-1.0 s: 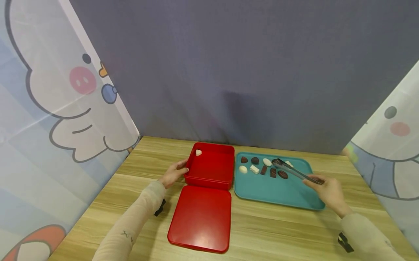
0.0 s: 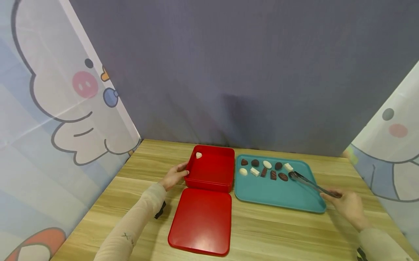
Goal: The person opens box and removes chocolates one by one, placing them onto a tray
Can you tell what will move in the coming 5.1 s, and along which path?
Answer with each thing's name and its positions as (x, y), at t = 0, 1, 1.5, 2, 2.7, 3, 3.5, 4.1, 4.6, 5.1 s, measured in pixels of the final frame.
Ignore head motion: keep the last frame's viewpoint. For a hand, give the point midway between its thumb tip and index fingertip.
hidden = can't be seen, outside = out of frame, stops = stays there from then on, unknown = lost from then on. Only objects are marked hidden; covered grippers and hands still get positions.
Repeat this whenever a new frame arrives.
metal tongs: (316, 186) (317, 185) (307, 175) (261, 160) (231, 156) (224, 155) (214, 155) (212, 156) stops
right hand: (330, 196) (330, 196) (317, 183) (270, 167) (236, 161) (228, 159) (219, 160) (214, 160) stops

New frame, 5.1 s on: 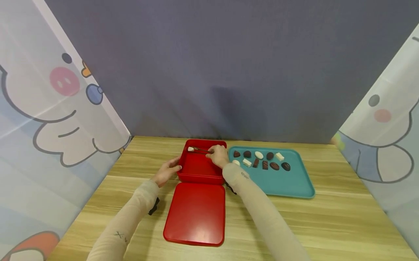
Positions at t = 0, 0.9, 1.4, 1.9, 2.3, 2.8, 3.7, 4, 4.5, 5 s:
metal tongs: (203, 151) (205, 149) (203, 151) (202, 151) (202, 152) (204, 152) (219, 154) (226, 156) (251, 162) (263, 171)
white heart-shaped chocolate: (191, 149) (190, 150) (190, 150) (190, 150) (189, 150) (191, 149) (203, 150) (208, 152) (231, 156) (242, 164)
right hand: (205, 154) (209, 154) (208, 154) (206, 155) (206, 155) (208, 155) (227, 160) (235, 163) (261, 170) (273, 179)

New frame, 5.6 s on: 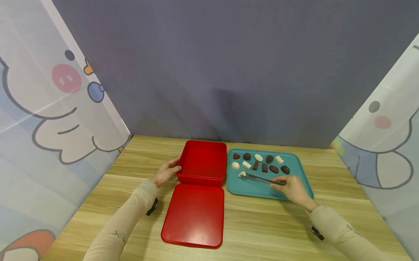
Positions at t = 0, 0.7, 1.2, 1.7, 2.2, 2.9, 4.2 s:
metal tongs: (262, 180) (262, 181) (267, 182) (290, 186) (318, 190) (337, 184) (324, 174)
right hand: (273, 187) (274, 189) (278, 190) (302, 196) (332, 202) (353, 198) (334, 185)

